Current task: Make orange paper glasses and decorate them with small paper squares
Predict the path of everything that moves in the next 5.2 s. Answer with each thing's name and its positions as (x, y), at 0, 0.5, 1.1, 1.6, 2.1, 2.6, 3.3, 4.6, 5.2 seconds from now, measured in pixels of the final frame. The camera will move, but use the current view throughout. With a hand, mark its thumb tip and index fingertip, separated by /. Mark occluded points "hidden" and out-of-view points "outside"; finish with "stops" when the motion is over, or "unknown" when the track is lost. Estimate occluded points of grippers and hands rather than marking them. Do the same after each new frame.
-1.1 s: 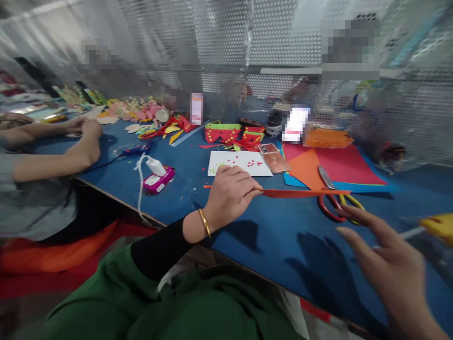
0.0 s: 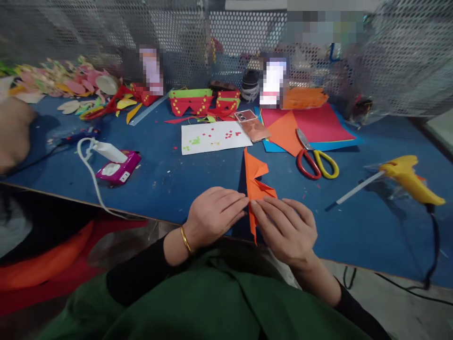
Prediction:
left hand: (247, 211)/(251, 203) (244, 220)/(249, 217) (247, 221)/(249, 222) (248, 212)/(245, 215) (248, 209)/(240, 213) (245, 208)/(239, 214) (249, 226)/(250, 210) (243, 234)/(248, 209) (245, 240)/(247, 216)
right hand: (262, 215)/(249, 207) (262, 224)/(250, 218) (262, 219)/(258, 219) (261, 211)/(263, 217) (260, 211)/(265, 218) (259, 209)/(265, 218) (263, 209)/(266, 213) (253, 229)/(245, 217) (254, 226)/(247, 220)

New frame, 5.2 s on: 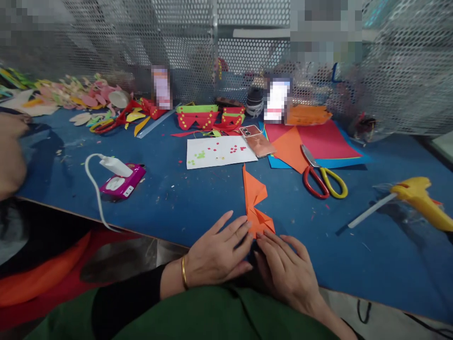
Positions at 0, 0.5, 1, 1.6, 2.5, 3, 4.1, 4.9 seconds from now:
left hand: (253, 264)/(254, 237) (256, 266)/(258, 237) (256, 264)/(256, 236) (258, 269)/(252, 236) (253, 269)/(256, 235) (254, 265)/(255, 235) (257, 274)/(257, 232) (261, 271)/(257, 232)
right hand: (263, 250)/(255, 241) (272, 253)/(262, 244) (272, 252)/(268, 246) (273, 252)/(267, 246) (260, 254)/(259, 235) (269, 255)/(267, 237) (263, 255)/(260, 234) (259, 269)/(265, 238)

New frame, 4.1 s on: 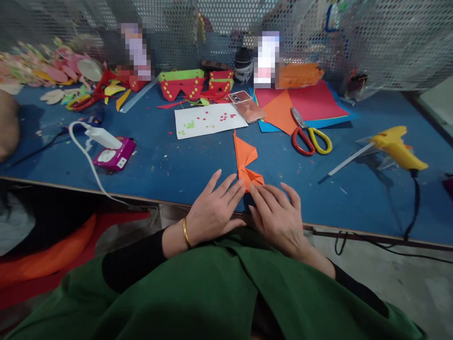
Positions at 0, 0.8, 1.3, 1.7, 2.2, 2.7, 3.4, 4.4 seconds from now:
orange paper glasses: (245, 165) (245, 165) (245, 163) (248, 159) (247, 175) (246, 184) (256, 162) (254, 168)
left hand: (247, 221)/(246, 189) (250, 217)/(246, 188) (246, 188)/(237, 175) (241, 184)/(237, 184) (222, 189)/(216, 191) (225, 174)/(224, 168) (251, 184)/(255, 183) (248, 191)/(249, 186)
right hand: (251, 205)/(249, 188) (249, 216)/(252, 190) (245, 224)/(253, 184) (245, 224)/(253, 182) (311, 153)/(308, 141) (272, 182)/(272, 188) (264, 176)/(267, 188) (265, 195)/(257, 193)

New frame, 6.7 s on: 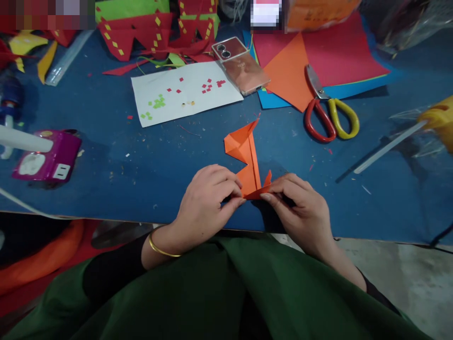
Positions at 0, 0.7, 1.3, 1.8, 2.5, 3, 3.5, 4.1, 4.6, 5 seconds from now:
left hand: (244, 196)/(240, 200) (246, 198)/(240, 203) (242, 194)/(235, 201) (248, 205)/(254, 195) (254, 229)/(259, 201) (256, 231)/(254, 202) (250, 230)/(248, 207) (244, 237)/(242, 215) (248, 232)/(244, 214) (248, 230)/(243, 214)
right hand: (264, 192)/(267, 200) (261, 193)/(264, 200) (261, 192)/(268, 203) (262, 190)/(265, 191) (268, 200)/(255, 175) (273, 219)/(257, 195) (274, 218)/(257, 194) (251, 233)/(242, 208) (261, 228)/(244, 213) (261, 227)/(242, 214)

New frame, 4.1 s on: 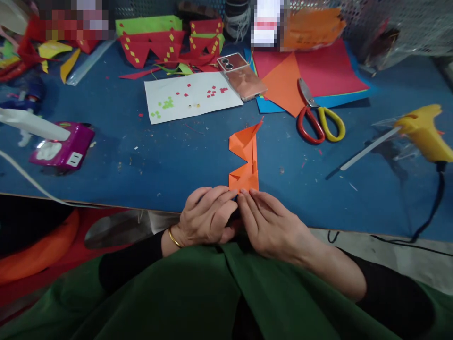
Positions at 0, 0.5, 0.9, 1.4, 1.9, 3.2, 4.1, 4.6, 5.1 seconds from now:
orange paper glasses: (247, 161) (247, 163) (248, 161) (248, 161) (248, 160) (246, 161) (256, 162) (240, 87) (234, 93)
left hand: (241, 222)/(240, 203) (245, 219)/(242, 203) (245, 217)/(241, 202) (245, 217)/(241, 202) (249, 218)/(248, 196) (248, 217)/(245, 196) (250, 187)/(245, 189) (202, 79)/(210, 78) (193, 90)/(202, 84)
right hand: (248, 219)/(240, 198) (257, 216)/(242, 202) (257, 215)/(240, 203) (267, 216)/(252, 201) (267, 214)/(256, 193) (261, 205)/(252, 180) (282, 190)/(277, 168) (267, 81)/(260, 65) (295, 77)/(289, 73)

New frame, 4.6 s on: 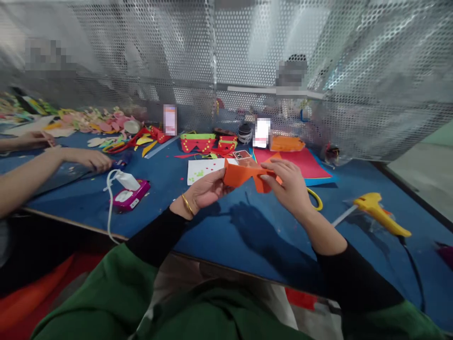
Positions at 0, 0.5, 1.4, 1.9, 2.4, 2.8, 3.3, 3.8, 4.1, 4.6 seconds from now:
orange paper glasses: (249, 176) (245, 175) (250, 198) (245, 199) (245, 199) (245, 199) (245, 199) (245, 199) (245, 199) (256, 201)
yellow hot glue gun: (379, 212) (379, 212) (379, 212) (379, 212) (379, 212) (379, 212) (379, 212) (372, 203) (371, 202) (431, 205)
left hand: (229, 169)/(233, 168) (222, 171)/(227, 168) (235, 191)/(232, 194) (232, 181)/(231, 190) (227, 170)/(229, 183) (225, 172)/(224, 179) (211, 161)/(214, 165) (223, 171)/(224, 177) (231, 179)/(229, 185) (257, 200)/(255, 200)
right hand: (263, 174)/(259, 167) (279, 171)/(276, 167) (267, 190)/(267, 196) (276, 185)/(272, 185) (290, 180)/(287, 179) (339, 190)/(330, 180) (387, 217)/(391, 206) (371, 216)/(386, 218) (371, 215)/(378, 216) (392, 214)/(386, 209)

